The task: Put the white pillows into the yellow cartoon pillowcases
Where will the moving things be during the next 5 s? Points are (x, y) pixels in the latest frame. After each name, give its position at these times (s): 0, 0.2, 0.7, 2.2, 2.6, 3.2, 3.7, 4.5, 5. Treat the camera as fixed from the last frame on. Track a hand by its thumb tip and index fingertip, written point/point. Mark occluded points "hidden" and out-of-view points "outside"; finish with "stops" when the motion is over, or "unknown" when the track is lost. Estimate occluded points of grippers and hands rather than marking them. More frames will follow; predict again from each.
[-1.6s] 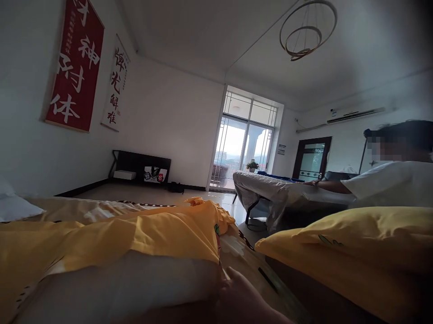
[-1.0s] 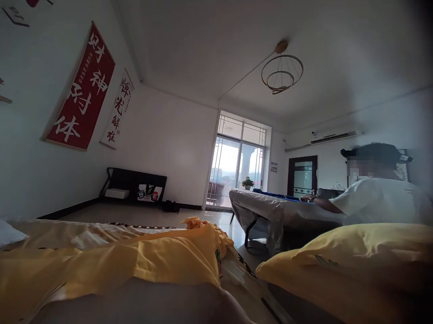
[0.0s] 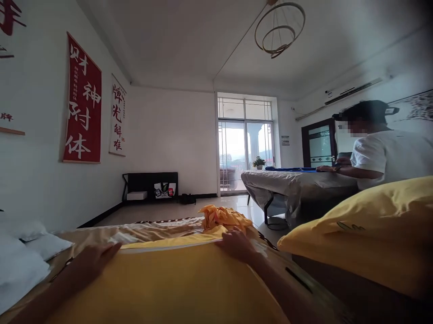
yellow cartoon pillowcase: (173, 283) (181, 276) (184, 317) (182, 282) (185, 293) (181, 289) (171, 291) (176, 284) (178, 283)
white pillow: (173, 242) (181, 233) (181, 258) (183, 235) (189, 262) (186, 256) (164, 264) (185, 251) (184, 251)
right hand: (216, 242)/(222, 244) (223, 234)/(230, 238) (230, 239)/(229, 235) (251, 223)/(249, 215) (251, 254)/(248, 238) (242, 253)/(241, 250) (169, 268)/(173, 248) (124, 262)/(125, 265) (125, 264)/(127, 267)

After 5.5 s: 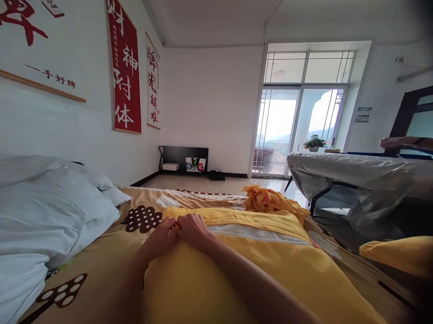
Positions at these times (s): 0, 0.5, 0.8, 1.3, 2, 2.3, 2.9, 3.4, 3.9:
yellow cartoon pillowcase: (240, 268) (241, 272) (241, 273) (232, 280) (236, 270) (251, 267) (266, 282) (255, 274) (249, 271)
white pillow: (247, 233) (248, 237) (250, 240) (274, 250) hidden hidden hidden hidden hidden
left hand: (177, 229)/(178, 232) (177, 229)/(176, 234) (176, 229)/(173, 235) (174, 224)/(169, 232) (177, 228)/(171, 236) (226, 257)/(233, 243) outside outside outside
right hand: (178, 226)/(178, 228) (176, 227)/(179, 227) (177, 228)/(180, 232) (216, 233)/(217, 241) (311, 244)/(317, 258) (335, 263)/(341, 284) outside outside outside/(422, 323)

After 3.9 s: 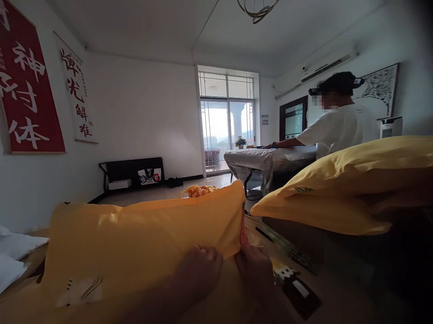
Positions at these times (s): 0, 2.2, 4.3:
yellow cartoon pillowcase: (149, 257) (157, 252) (171, 265)
left hand: (211, 263)/(213, 267) (132, 210)/(137, 203) (137, 205)/(143, 199)
right hand: (242, 247)/(237, 241) (198, 201)/(202, 201) (185, 197)/(186, 198)

